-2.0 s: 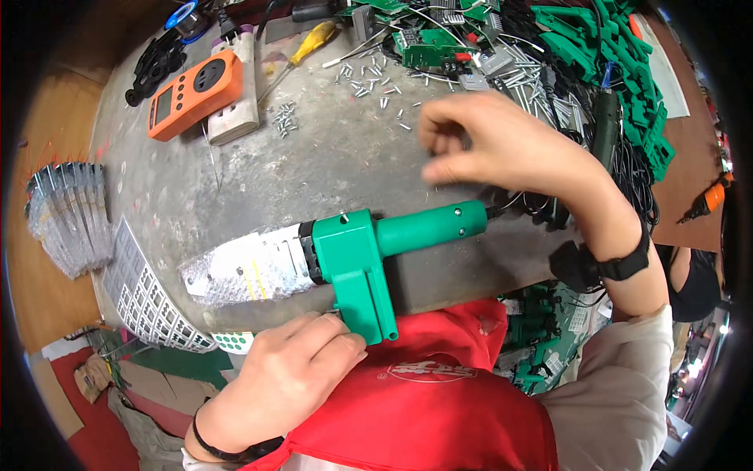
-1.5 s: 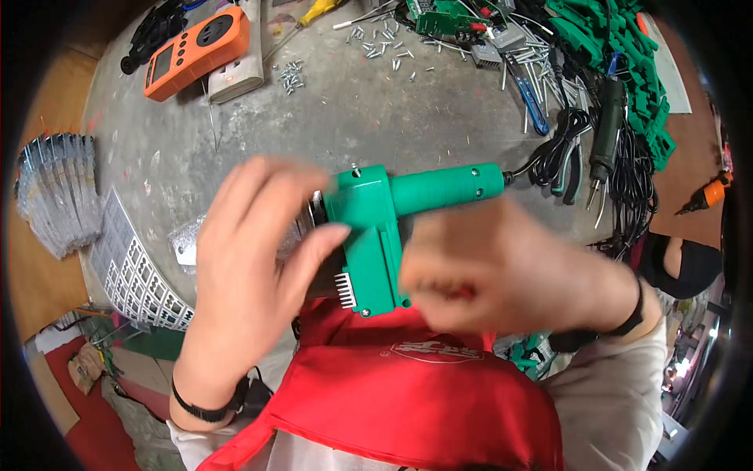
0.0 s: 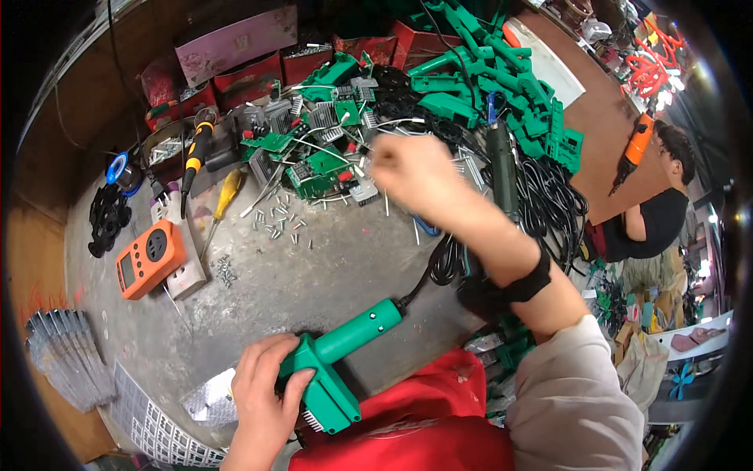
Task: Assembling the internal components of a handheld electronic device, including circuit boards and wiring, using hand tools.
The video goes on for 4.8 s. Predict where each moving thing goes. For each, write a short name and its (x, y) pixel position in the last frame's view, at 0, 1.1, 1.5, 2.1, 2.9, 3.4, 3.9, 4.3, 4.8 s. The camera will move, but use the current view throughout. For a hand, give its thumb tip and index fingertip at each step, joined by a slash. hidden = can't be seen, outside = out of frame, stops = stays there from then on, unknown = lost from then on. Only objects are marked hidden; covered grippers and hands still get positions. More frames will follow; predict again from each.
green pipe welding tool with metal plate: (304, 365) (307, 372) (320, 381) (323, 377) (305, 353) (301, 358) (295, 356) (300, 352) (321, 349)
dark green electric screwdriver: (502, 170) (502, 170) (502, 170) (502, 170) (515, 229) (395, 316) (417, 334) (400, 314) (214, 406)
left hand: (311, 371)/(293, 345) (298, 334)/(298, 304) (342, 347)/(360, 320) (331, 328)/(321, 329) (355, 339)/(353, 315) (373, 340)/(364, 315) (368, 339)/(360, 315) (374, 337)/(360, 317) (361, 403)/(365, 382)
right hand: (374, 171)/(378, 165) (373, 339)/(367, 328) (363, 354)/(364, 341) (372, 427)/(334, 359) (547, 182)/(493, 144) (474, 278)/(383, 219) (502, 363)/(469, 263) (490, 300)/(376, 195) outside/(223, 355)

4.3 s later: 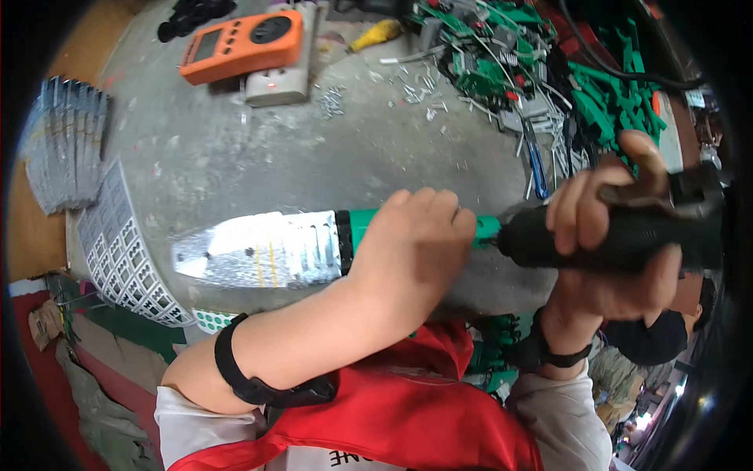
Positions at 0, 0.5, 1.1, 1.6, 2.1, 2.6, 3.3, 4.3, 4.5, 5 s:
green pipe welding tool with metal plate: (359, 233) (385, 241) (381, 217) (388, 210) (392, 214) (374, 230) (372, 241) (374, 246) (374, 245) (363, 246)
dark green electric screwdriver: (606, 235) (405, 226) (457, 455) (395, 446) (462, 447) (616, 267) (550, 214) (540, 210) (543, 209) (541, 241)
left hand: (449, 258)/(455, 228) (396, 323)/(417, 302) (381, 300)/(431, 266) (393, 295)/(432, 268) (409, 316)/(430, 277) (405, 352)/(417, 287) (350, 280)/(329, 218) (352, 282)/(332, 220) (349, 279)/(335, 216) (342, 283)/(315, 216)
right hand: (683, 260)/(612, 126) (604, 444)/(490, 135) unknown

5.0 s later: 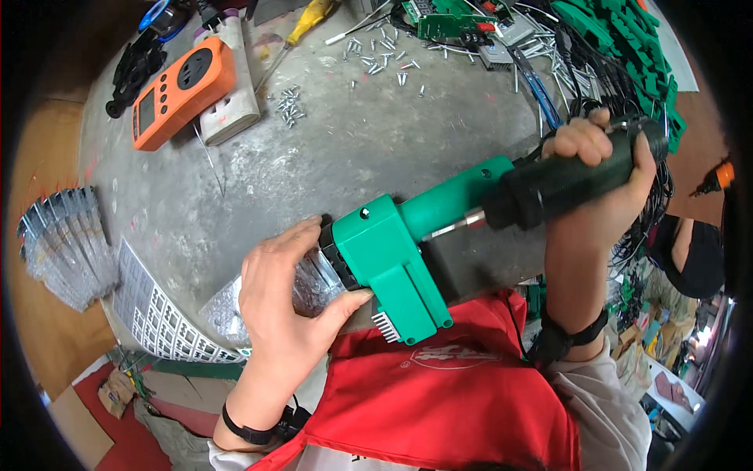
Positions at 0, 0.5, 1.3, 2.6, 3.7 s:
green pipe welding tool with metal plate: (372, 245) (375, 242) (373, 247) (366, 264) (360, 247)
dark green electric screwdriver: (567, 179) (563, 190) (562, 183) (543, 116) (614, 90)
left hand: (364, 288)/(312, 234) (373, 291)/(320, 238) (368, 294)/(317, 238) (347, 301)/(306, 245) (351, 290)/(302, 238)
right hand: (645, 142)/(603, 110) (632, 154)/(600, 135) (639, 127)/(597, 107) (585, 65)/(526, 59) unknown

